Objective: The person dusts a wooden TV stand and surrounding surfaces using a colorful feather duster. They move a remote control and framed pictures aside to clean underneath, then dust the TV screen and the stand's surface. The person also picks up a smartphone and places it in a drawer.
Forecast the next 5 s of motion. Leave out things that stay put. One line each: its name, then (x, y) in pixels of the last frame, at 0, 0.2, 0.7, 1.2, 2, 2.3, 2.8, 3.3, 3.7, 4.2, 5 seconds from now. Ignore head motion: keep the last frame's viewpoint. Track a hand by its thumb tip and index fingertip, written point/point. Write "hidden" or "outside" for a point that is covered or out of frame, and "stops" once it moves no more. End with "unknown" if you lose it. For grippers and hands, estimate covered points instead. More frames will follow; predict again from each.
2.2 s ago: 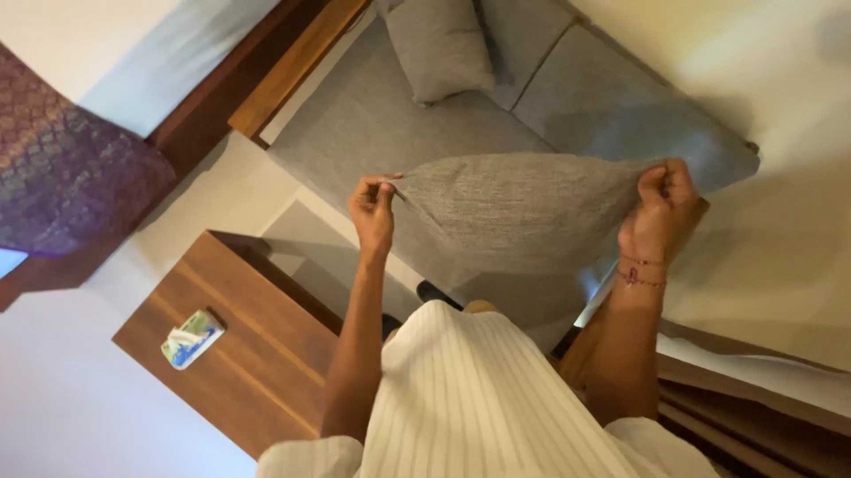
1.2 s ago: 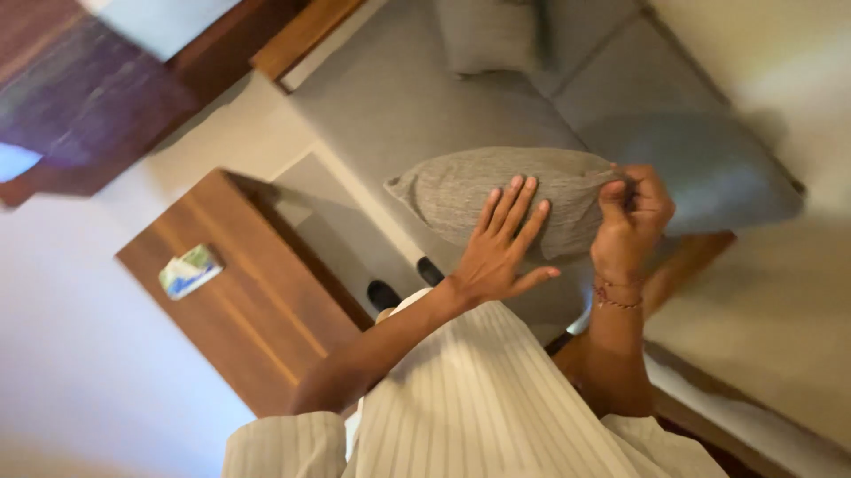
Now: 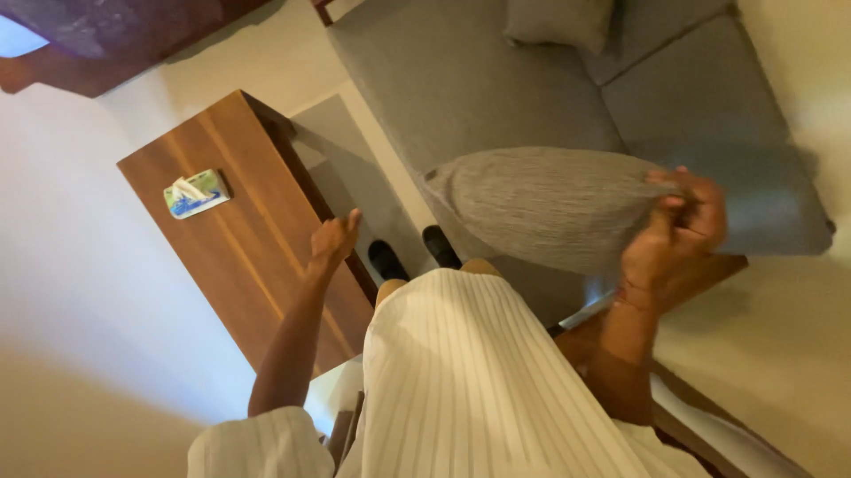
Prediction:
grey cushion: (552, 206) (571, 181) (626, 190) (641, 200) (649, 186) (657, 182) (667, 186) (678, 186) stops
left hand: (357, 208)/(349, 243) (339, 224)/(340, 238) (415, 239)/(403, 226) (418, 260)/(407, 248) (408, 263)/(399, 257) (407, 265)/(399, 262) (419, 263)/(414, 272) (418, 269)/(409, 269) (392, 297)/(385, 296) (381, 312)/(377, 311) (317, 293)/(316, 291)
right hand: (677, 191)/(663, 183) (694, 181)/(690, 180) (726, 196)/(727, 192) (746, 192)/(740, 194) (757, 160)/(754, 157) (767, 157)/(764, 151) (744, 147)/(774, 139) (651, 150)/(672, 131) (520, 162)/(540, 151) (398, 241)/(394, 212) (449, 242)/(447, 233)

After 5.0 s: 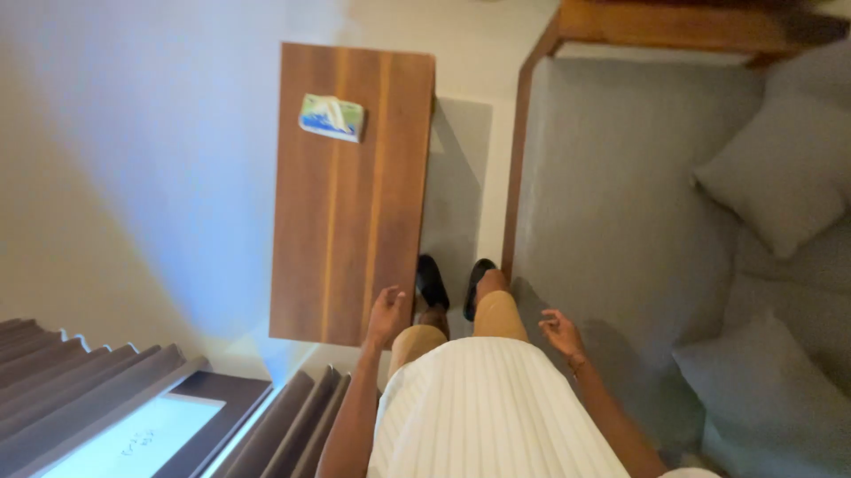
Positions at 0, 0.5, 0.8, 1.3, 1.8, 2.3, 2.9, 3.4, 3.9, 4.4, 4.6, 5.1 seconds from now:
green and blue tissue pack: (332, 118) (332, 118) (332, 118) (332, 118) (332, 118) (326, 99) (340, 187) (335, 175) (335, 175) (335, 175) (335, 175) hidden
left hand: (403, 291)/(398, 286) (438, 173)/(430, 173) (451, 106)/(441, 110) (404, 47)/(398, 59) (388, 82)/(386, 96) (347, 115)/(342, 132) (365, 195)/(361, 210) (408, 143)/(402, 163) outside/(373, 11) outside outside outside
right hand: (541, 323)/(542, 312) (566, 196)/(563, 189) (568, 60)/(563, 55) outside outside (329, 81)/(328, 77) (366, 179)/(360, 177) (395, 70)/(397, 70) outside outside outside outside

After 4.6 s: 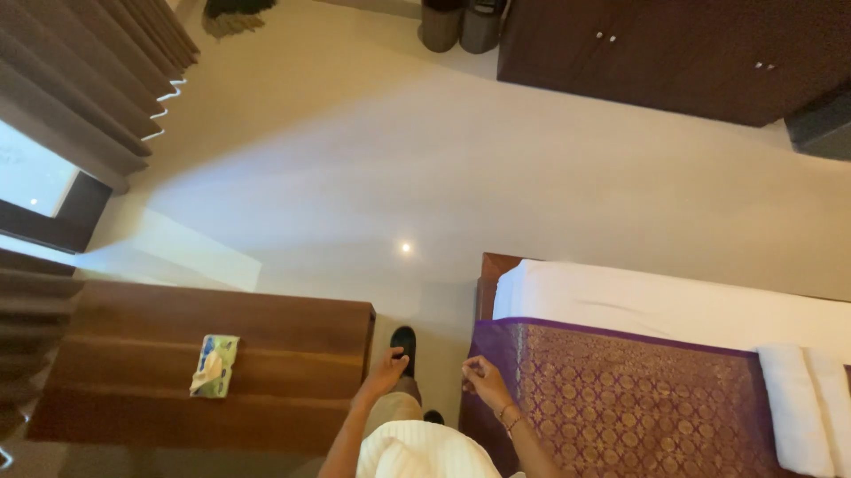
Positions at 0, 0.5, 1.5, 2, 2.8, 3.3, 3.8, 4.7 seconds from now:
left hand: (408, 355)/(403, 350) (419, 226)/(416, 228) (488, 25)/(483, 35) outside outside outside outside outside
right hand: (464, 367)/(464, 369) (477, 234)/(476, 240) (540, 24)/(538, 29) outside outside outside outside outside

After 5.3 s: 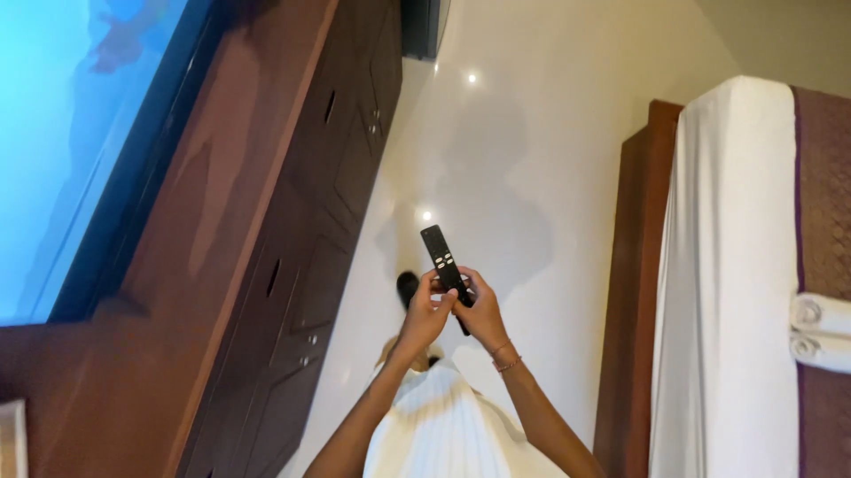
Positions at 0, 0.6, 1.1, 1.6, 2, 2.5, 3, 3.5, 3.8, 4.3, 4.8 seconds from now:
black remote control: (448, 276) (455, 57) outside outside outside outside outside outside outside hidden hidden
multicolored feather duster: hidden outside outside outside outside outside outside outside outside (300, 70) (250, 136)
left hand: (455, 292)/(444, 270) (456, 81)/(452, 74) outside outside outside outside outside outside (414, 23)/(396, 47) (449, 161)/(441, 181) (451, 213)/(444, 231)
right hand: (445, 295)/(453, 266) (466, 91)/(469, 72) outside outside outside outside outside outside outside (379, 17)/(361, 17) (324, 82)/(302, 80)

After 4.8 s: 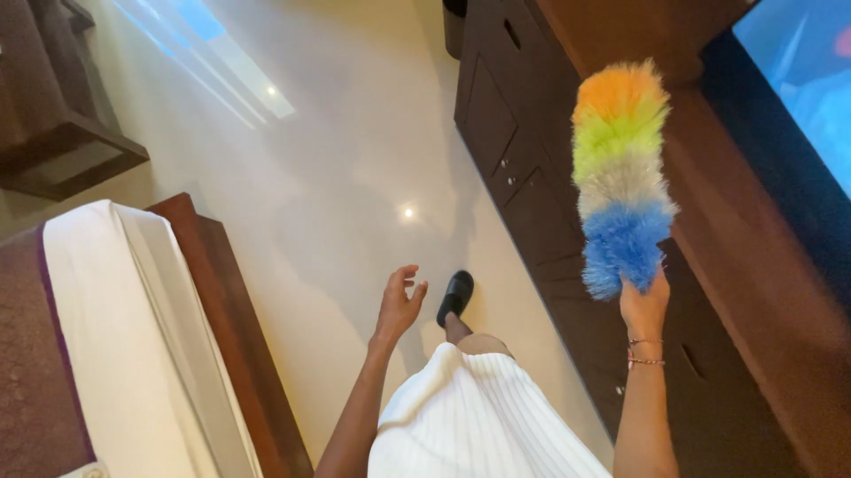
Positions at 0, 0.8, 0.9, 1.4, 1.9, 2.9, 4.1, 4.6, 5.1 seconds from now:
multicolored feather duster: (622, 183) (501, 55) (506, 63) (462, 45) (486, 40) outside outside outside outside
left hand: (425, 285)/(417, 268) (343, 146)/(337, 139) (335, 108)/(334, 103) outside outside outside outside outside outside
right hand: (619, 270)/(636, 255) (522, 108)/(525, 85) (534, 80)/(530, 72) (496, 84)/(489, 62) (485, 97)/(480, 91) outside outside outside (445, 8)/(461, 2)

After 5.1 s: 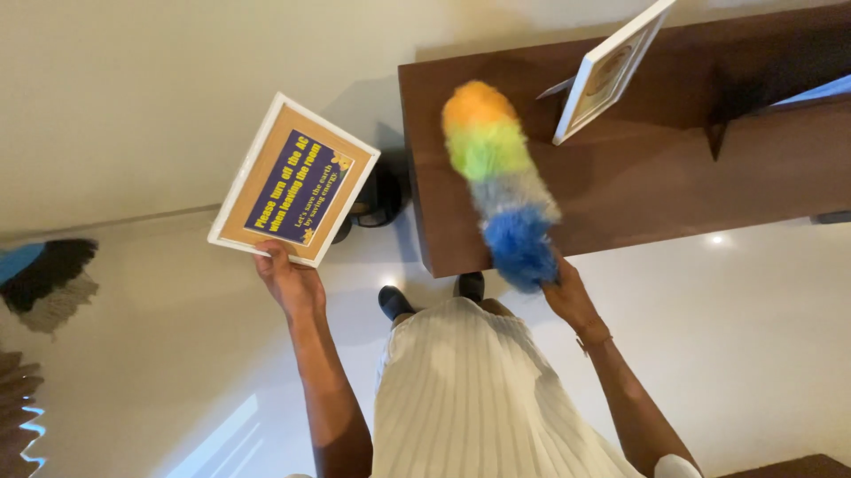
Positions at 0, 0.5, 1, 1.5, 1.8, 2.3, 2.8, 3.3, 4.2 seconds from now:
white-framed AC notice with blue sign: (295, 182) (330, 168) (368, 162) (351, 197) (357, 197) (363, 145) (348, 197) (348, 172) (370, 189)
multicolored feather duster: (503, 186) (474, 218) (404, 218) (435, 199) (410, 179) (317, 187) (375, 115) (293, 213) (462, 156)
left hand: (262, 231)/(269, 242) (299, 210)/(305, 205) (348, 216)/(333, 196) (332, 225)/(335, 220) (338, 216)/(341, 207) (334, 212)/(335, 205) (336, 221)/(333, 211) (319, 226)/(318, 215) (333, 213)/(340, 199)
right hand: (542, 277)/(531, 253) (545, 304)/(528, 275) (498, 304)/(480, 277) (508, 285)/(499, 267) (496, 264)/(487, 236) (437, 260)/(421, 225) (443, 228)/(433, 193) (415, 252)/(397, 225) (487, 280)/(485, 248)

